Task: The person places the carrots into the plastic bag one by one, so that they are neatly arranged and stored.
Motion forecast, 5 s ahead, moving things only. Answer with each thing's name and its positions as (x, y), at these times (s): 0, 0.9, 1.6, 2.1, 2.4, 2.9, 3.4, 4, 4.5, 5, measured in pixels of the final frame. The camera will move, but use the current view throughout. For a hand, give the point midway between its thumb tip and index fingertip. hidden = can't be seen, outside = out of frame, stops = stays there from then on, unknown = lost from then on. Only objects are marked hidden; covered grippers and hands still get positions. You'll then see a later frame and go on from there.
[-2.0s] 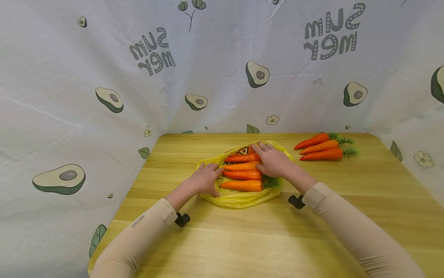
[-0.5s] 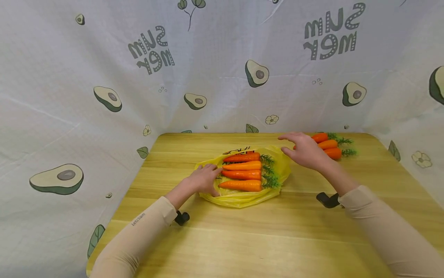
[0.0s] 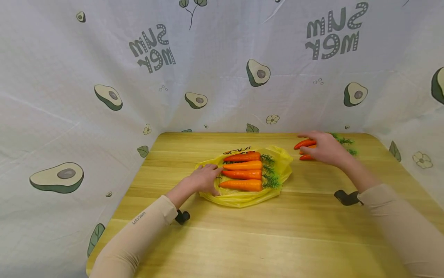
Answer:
red-orange carrot: (322, 156) (322, 156) (321, 155) (321, 154) (322, 156) (323, 157) (323, 155) (318, 151) (312, 148) (305, 146)
right hand: (307, 143) (323, 148) (338, 152) (321, 153) unknown

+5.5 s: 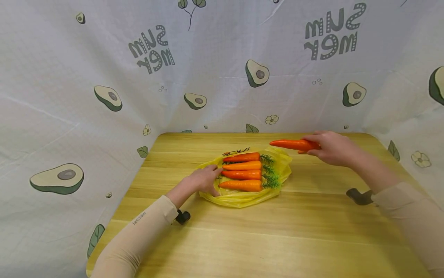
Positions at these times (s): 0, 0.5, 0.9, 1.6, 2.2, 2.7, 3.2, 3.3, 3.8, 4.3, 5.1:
red-orange carrot: (296, 144) (285, 146) (274, 150) (254, 154) (244, 160) (243, 161) (243, 158) (243, 157) (243, 156) (241, 158) (235, 159)
right hand: (314, 147) (303, 149) (291, 152) (272, 156) (261, 160) (261, 162) (260, 157) (260, 156) (260, 154) (258, 155) (255, 157)

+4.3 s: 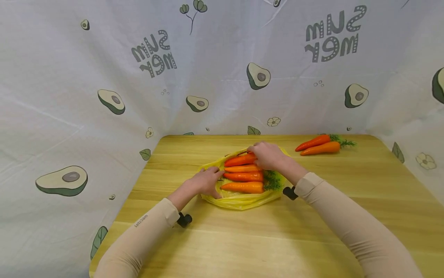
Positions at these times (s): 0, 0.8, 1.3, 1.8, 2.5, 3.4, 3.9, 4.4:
right hand: (260, 157) (256, 159) (265, 160) (273, 159) (269, 160) (266, 152) (280, 147) (298, 143)

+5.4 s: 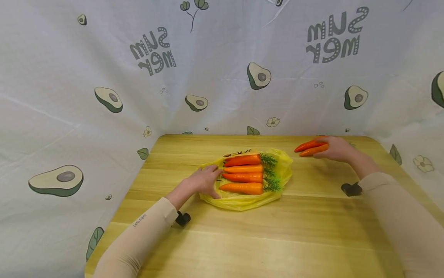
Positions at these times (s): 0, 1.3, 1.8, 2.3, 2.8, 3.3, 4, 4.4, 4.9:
right hand: (318, 151) (331, 154) (332, 154) unknown

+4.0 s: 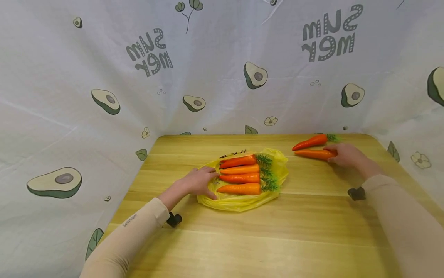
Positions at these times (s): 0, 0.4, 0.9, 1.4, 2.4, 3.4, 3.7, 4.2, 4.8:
light orange carrot: (317, 154) (317, 154) (315, 151) (309, 144) (265, 154) (242, 163) (240, 167) stops
right hand: (337, 155) (337, 155) (333, 153) (325, 148) (283, 158) (260, 165) (258, 169) (257, 172) (258, 167)

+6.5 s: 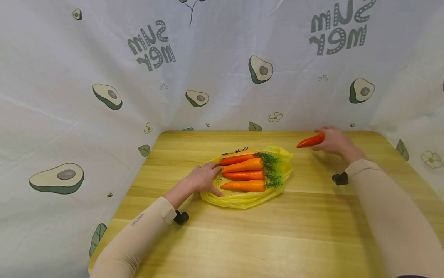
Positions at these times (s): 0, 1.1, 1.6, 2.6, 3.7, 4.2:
red-orange carrot: (314, 140) (316, 147) (316, 147) (312, 142) (285, 149) (265, 159)
right hand: (324, 140) (336, 147) (336, 148) (328, 144) (300, 151) (282, 161)

